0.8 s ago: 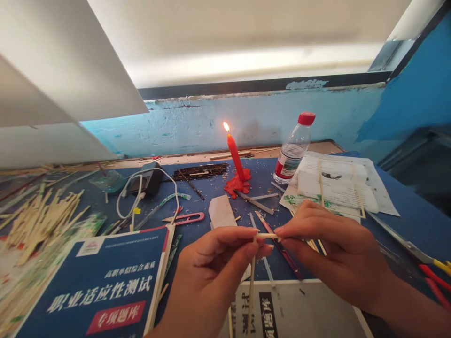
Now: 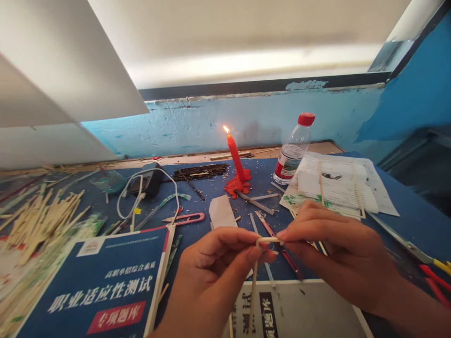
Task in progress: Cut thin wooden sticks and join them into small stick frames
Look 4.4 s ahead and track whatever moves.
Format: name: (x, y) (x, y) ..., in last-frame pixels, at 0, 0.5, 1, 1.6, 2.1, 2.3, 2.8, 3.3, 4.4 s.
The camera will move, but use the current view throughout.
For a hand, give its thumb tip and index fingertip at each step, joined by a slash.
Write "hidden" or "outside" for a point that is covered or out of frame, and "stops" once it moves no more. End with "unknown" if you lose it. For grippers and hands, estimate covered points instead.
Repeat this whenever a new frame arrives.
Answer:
long thin wooden stick: (254, 286) (257, 285) (257, 285) (259, 285) (256, 283) (256, 285) (258, 294) (260, 292) (257, 290)
short thin wooden stick: (285, 240) (285, 240) (286, 240) (287, 239) (293, 231) (292, 230) (296, 233) stops
right hand: (291, 245)/(281, 241) (290, 243)/(280, 241) (292, 243)/(280, 241) (290, 247)/(282, 240) (287, 234)/(292, 227) (287, 231)/(294, 228) (290, 233)/(296, 232) (293, 239)/(302, 238) (291, 238)/(299, 236)

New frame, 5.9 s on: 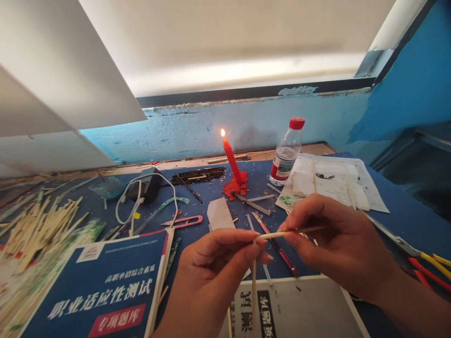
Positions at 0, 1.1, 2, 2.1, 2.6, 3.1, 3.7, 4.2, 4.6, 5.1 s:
short thin wooden stick: (290, 232) (285, 233) (285, 234) (286, 234) (283, 227) (282, 225) (280, 228) stops
left hand: (261, 244)/(259, 239) (257, 245)/(254, 234) (262, 246)/(260, 239) (261, 244)/(259, 237) (254, 238)/(252, 232) (251, 237)/(249, 231) (252, 236)/(250, 231) (254, 238)/(252, 231) (255, 235)/(249, 228) (253, 237)/(247, 232)
right hand: (284, 236)/(291, 233) (281, 235)/(278, 234) (282, 236)/(280, 237) (282, 238)/(279, 236) (282, 233)/(279, 225) (282, 233)/(276, 226) (284, 232)/(275, 232) stops

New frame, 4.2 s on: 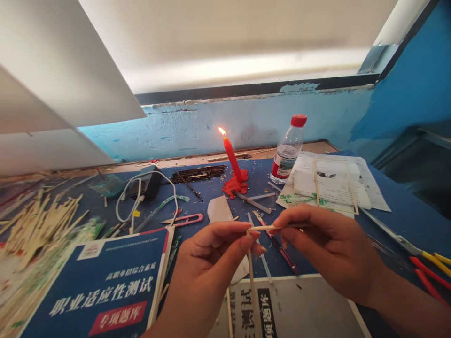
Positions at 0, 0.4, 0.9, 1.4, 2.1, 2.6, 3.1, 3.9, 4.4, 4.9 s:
long thin wooden stick: (252, 280) (251, 280) (251, 279) (252, 279) (252, 279) (252, 279) (252, 279) (243, 285) (233, 284) (218, 276)
short thin wooden stick: (282, 226) (281, 227) (280, 227) (281, 227) (281, 228) (281, 227) (281, 228) (269, 189) (264, 193) (281, 192)
short translucent glue stick: (261, 195) (261, 195) (261, 195) (261, 195) (261, 195) (261, 195) (261, 195) (260, 197) (253, 205) (248, 213)
left hand: (255, 236)/(253, 230) (256, 233)/(250, 226) (254, 236)/(248, 231) (253, 236)/(250, 228) (253, 236)/(251, 232) (254, 237)/(252, 233) (255, 235)/(253, 230) (238, 223)/(234, 219) (235, 223)/(233, 215) (236, 219)/(236, 220)
right hand: (287, 230)/(276, 230) (287, 231)/(276, 231) (286, 230)/(276, 231) (286, 231)/(276, 231) (287, 232)/(276, 232) (289, 232)/(277, 233) (286, 230)/(275, 231) (261, 199)/(258, 192) (265, 205)/(264, 206) (267, 214)/(265, 217)

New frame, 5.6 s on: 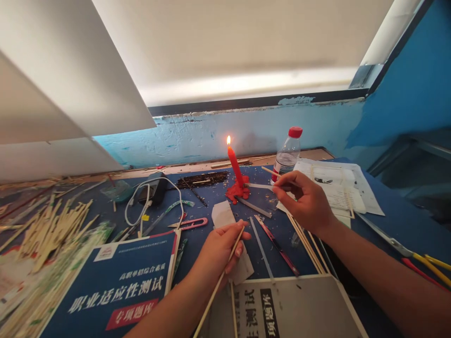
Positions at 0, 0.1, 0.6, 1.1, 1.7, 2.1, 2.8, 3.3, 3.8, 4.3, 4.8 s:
long thin wooden stick: (219, 281) (220, 285) (240, 284) (247, 279) (250, 279) stops
short thin wooden stick: (278, 176) (285, 163) (265, 138) (263, 140) (266, 138) stops
short translucent glue stick: (261, 187) (265, 177) (241, 141) stops
left hand: (248, 220)/(252, 226) (248, 220)/(252, 225) (247, 232)/(252, 230) (254, 229)/(255, 233) (254, 236)/(252, 243) (255, 234)/(253, 243) (255, 236)/(254, 241) (255, 237)/(256, 242) (254, 235)/(254, 241) (256, 235)/(257, 238) (258, 236)/(259, 237)
right hand: (277, 189)/(279, 187) (280, 175)/(282, 174) (257, 146)/(256, 145) stops

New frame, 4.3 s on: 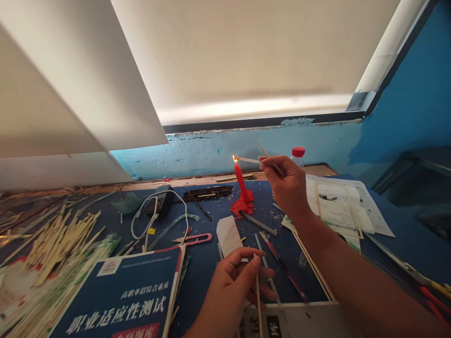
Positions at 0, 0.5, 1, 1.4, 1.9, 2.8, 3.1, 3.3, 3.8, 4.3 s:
long thin wooden stick: (259, 302) (259, 300) (258, 303) (262, 308) (264, 302) (267, 303) (267, 305) (268, 305) (269, 305) (266, 302)
short thin wooden stick: (271, 158) (271, 159) (298, 155) (315, 214) (303, 224) (302, 220) (289, 216) (285, 219) (286, 220) (288, 216)
short translucent glue stick: (249, 161) (249, 161) (267, 158) (289, 228) (279, 244) (280, 228) (272, 224) (270, 228) stops
left hand: (262, 253)/(262, 257) (264, 254)/(264, 255) (261, 251)/(267, 262) (262, 261)/(268, 269) (266, 261)/(273, 267) (266, 263)/(274, 271) (266, 265)/(275, 273) (267, 267)/(275, 275) (270, 267)/(276, 275) (267, 264)/(273, 273)
right hand: (264, 167)/(263, 166) (264, 167)/(263, 166) (290, 165)/(292, 163) (312, 227)/(320, 226) (303, 243)/(311, 241) (299, 234)/(305, 233) (284, 227)/(290, 227) (281, 228)/(286, 229) (284, 229)/(284, 230) (284, 225)/(286, 226)

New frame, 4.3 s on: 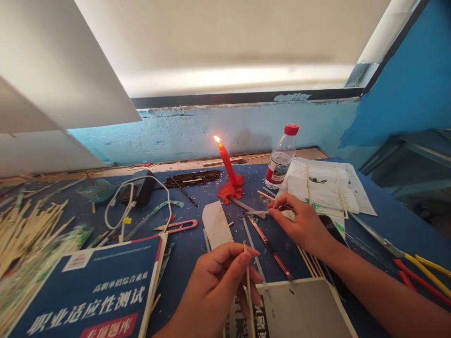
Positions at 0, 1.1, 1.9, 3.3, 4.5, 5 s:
short thin wooden stick: (276, 201) (277, 243) (276, 246) (275, 248) (277, 246) (278, 244)
left hand: (252, 252)/(258, 259) (253, 259)/(257, 263) (254, 261)/(260, 264) (254, 259)/(259, 263) (254, 261)/(259, 264) (256, 263)/(260, 264)
right hand: (272, 210)/(274, 210) (276, 244)/(269, 244) (275, 247)/(268, 247) (276, 248)/(268, 251) (275, 252)/(267, 242) (276, 251)/(269, 242)

